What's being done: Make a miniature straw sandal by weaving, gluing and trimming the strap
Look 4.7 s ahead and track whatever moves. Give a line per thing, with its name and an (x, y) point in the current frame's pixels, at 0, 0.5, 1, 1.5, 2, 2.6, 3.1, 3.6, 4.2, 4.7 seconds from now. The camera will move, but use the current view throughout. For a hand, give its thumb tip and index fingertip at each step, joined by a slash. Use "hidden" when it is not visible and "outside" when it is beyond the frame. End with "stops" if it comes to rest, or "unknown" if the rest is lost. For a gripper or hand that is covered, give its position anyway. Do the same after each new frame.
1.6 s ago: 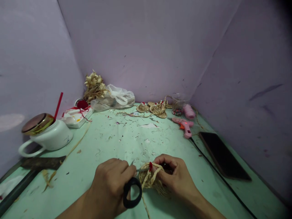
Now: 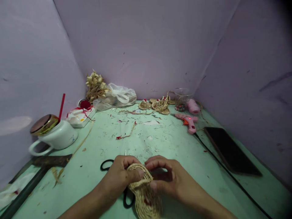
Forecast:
miniature woven straw sandal: (145, 193) (146, 192) (143, 199) (145, 201) (141, 199) (143, 203) (136, 202) (145, 201) (147, 188) (149, 189)
left hand: (147, 174)/(144, 176) (155, 179)/(153, 179) (151, 183)/(154, 183) (151, 182)/(153, 183) (151, 181)/(150, 183) (153, 184)/(153, 186) (147, 180)/(151, 180) (151, 178)/(154, 177) (118, 138)/(124, 138) (114, 142)/(130, 139)
right hand: (147, 186)/(147, 173) (156, 179)/(158, 179) (159, 184)/(160, 183) (159, 184)/(160, 181) (155, 182)/(156, 179) (159, 184)/(163, 182) (153, 184)/(154, 181) (157, 181)/(157, 176) (158, 172)/(159, 169) (158, 171)/(159, 168)

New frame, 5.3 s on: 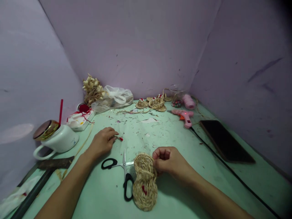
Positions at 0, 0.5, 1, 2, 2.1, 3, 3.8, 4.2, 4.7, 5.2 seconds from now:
miniature woven straw sandal: (145, 182) (145, 183) (145, 186) (144, 189) (145, 191) (149, 189) (149, 191) (154, 189) (149, 188) (146, 188)
straw strand with red tip: (115, 136) (137, 155) (143, 162) (137, 169) (137, 170) (138, 170) (140, 170) (140, 164) (139, 165) (137, 164)
left hand: (115, 137)/(119, 136) (135, 153)/(136, 157) (142, 161)/(141, 168) (141, 169)/(143, 167) (141, 169)/(143, 169) (145, 170)/(142, 173) (146, 170)/(147, 169) (145, 164)/(146, 165) (144, 166)/(146, 165) (141, 165)/(145, 163)
right hand: (153, 165)/(154, 162) (151, 167)/(153, 162) (149, 170)/(152, 165) (148, 170)/(148, 172) (149, 170)/(148, 172) (151, 172)/(147, 179) (153, 170)/(152, 172) (153, 163)/(152, 164) (147, 157)/(149, 165) (146, 157)/(145, 160)

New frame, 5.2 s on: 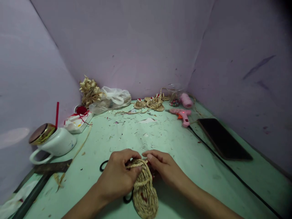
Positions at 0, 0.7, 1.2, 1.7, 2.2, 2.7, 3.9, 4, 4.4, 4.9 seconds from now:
miniature woven straw sandal: (144, 190) (146, 170) (144, 171) (146, 167) (147, 166) (148, 165) (146, 160) stops
straw strand with red tip: (135, 165) (141, 156) (140, 156) (141, 155) (140, 156) (140, 155) (137, 154) stops
left hand: (139, 167)/(143, 164) (139, 160)/(142, 160) (140, 158)/(141, 161) (141, 158)/(139, 159) (140, 159)/(139, 158) (140, 155)/(138, 156) (138, 151)/(137, 148) stops
right hand: (143, 158)/(142, 161) (148, 149)/(148, 146) (145, 160)/(145, 146) (147, 153)/(147, 144) (149, 151)/(149, 143) (149, 150)/(149, 142) (154, 146)/(154, 151) (151, 150)/(150, 157) (151, 150)/(153, 150) (152, 149)/(149, 138)

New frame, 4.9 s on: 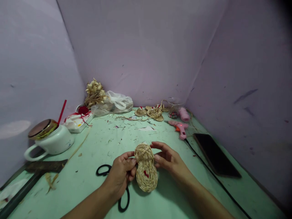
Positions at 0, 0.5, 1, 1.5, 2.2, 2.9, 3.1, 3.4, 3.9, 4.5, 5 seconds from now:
miniature woven straw sandal: (146, 168) (148, 168) (144, 176) (145, 177) (148, 181) (146, 177) (146, 175) (147, 171) (147, 173) (153, 173) (150, 176)
straw strand with red tip: (137, 160) (137, 163) (137, 164) (139, 166) (142, 166) (133, 169) (135, 168) (138, 166) (135, 168) (140, 161) (140, 162)
left hand: (139, 158)/(137, 154) (130, 150)/(127, 144) (140, 164)/(140, 165) (139, 164)/(142, 167) (140, 168)/(145, 174) (138, 165)/(142, 168) (139, 168)/(146, 171) (139, 164)/(143, 162) (139, 164)/(144, 171) (138, 161)/(143, 158) (137, 161)/(141, 163)
right hand: (153, 157)/(150, 146) (152, 164)/(152, 143) (146, 171)/(145, 163) (144, 171)/(140, 165) (146, 171)/(140, 169) (147, 173)/(141, 167) (147, 172)/(141, 167) (149, 170)/(143, 164) (149, 172)/(142, 167) (150, 163)/(147, 158) (148, 166)/(144, 160)

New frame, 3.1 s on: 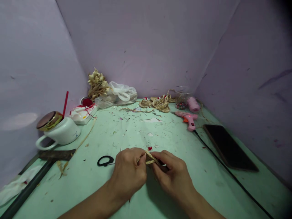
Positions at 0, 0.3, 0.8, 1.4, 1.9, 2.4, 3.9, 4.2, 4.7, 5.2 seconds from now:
miniature woven straw sandal: (152, 165) (152, 162) (152, 164) (159, 164) (156, 166) (153, 168) (163, 188) (159, 178) (160, 185) (160, 189)
straw strand with red tip: (140, 158) (143, 156) (140, 158) (145, 152) (145, 153) (142, 154) (147, 167) (144, 160) (142, 164) (141, 168)
small red yarn scrap: (150, 148) (150, 148) (150, 148) (150, 148) (150, 148) (150, 148) (156, 154) (152, 127) stops
left hand: (144, 158)/(152, 162) (144, 155)/(148, 153) (144, 155)/(149, 162) (143, 152)/(148, 149) (142, 151)/(146, 154) (141, 152)/(142, 155) (148, 165)/(155, 169) (147, 161)/(152, 164) (144, 168)/(147, 169) (144, 168)/(145, 171)
right hand: (153, 163)/(146, 157) (154, 161)/(148, 155) (154, 162)/(148, 157) (155, 154)/(152, 149) (153, 157)/(149, 151) (152, 161)/(147, 156) (156, 150)/(159, 158) (150, 166)/(150, 164) (150, 169)/(151, 170) (150, 170)/(152, 173)

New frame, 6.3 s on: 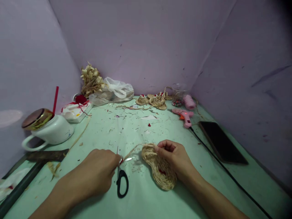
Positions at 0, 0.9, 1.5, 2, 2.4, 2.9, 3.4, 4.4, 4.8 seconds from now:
miniature woven straw sandal: (159, 167) (162, 160) (161, 174) (161, 181) (161, 182) (162, 182) (159, 177) (158, 171) (157, 175)
black-handled scissors: (119, 168) (99, 150) (95, 131) (130, 167) (131, 167) (130, 169) (137, 168) (138, 168) (130, 164)
straw strand with red tip: (132, 151) (135, 139) (129, 165) (135, 170) (125, 180) (123, 185) hidden hidden (133, 183)
left hand: (110, 164)/(111, 171) (97, 146)/(102, 146) (107, 134)/(107, 132) (133, 163)/(138, 159) (134, 162)/(138, 158) (134, 162)/(138, 160) (130, 165)/(136, 166) (133, 163)/(138, 156) (133, 160)/(139, 161)
right hand: (154, 148)/(158, 149) (158, 143)/(161, 143) (151, 159)/(155, 157) (149, 166)/(152, 164) (151, 168)/(153, 165) (151, 169)/(152, 166) (151, 160)/(155, 159) (152, 153)/(155, 154) (149, 160)/(153, 158)

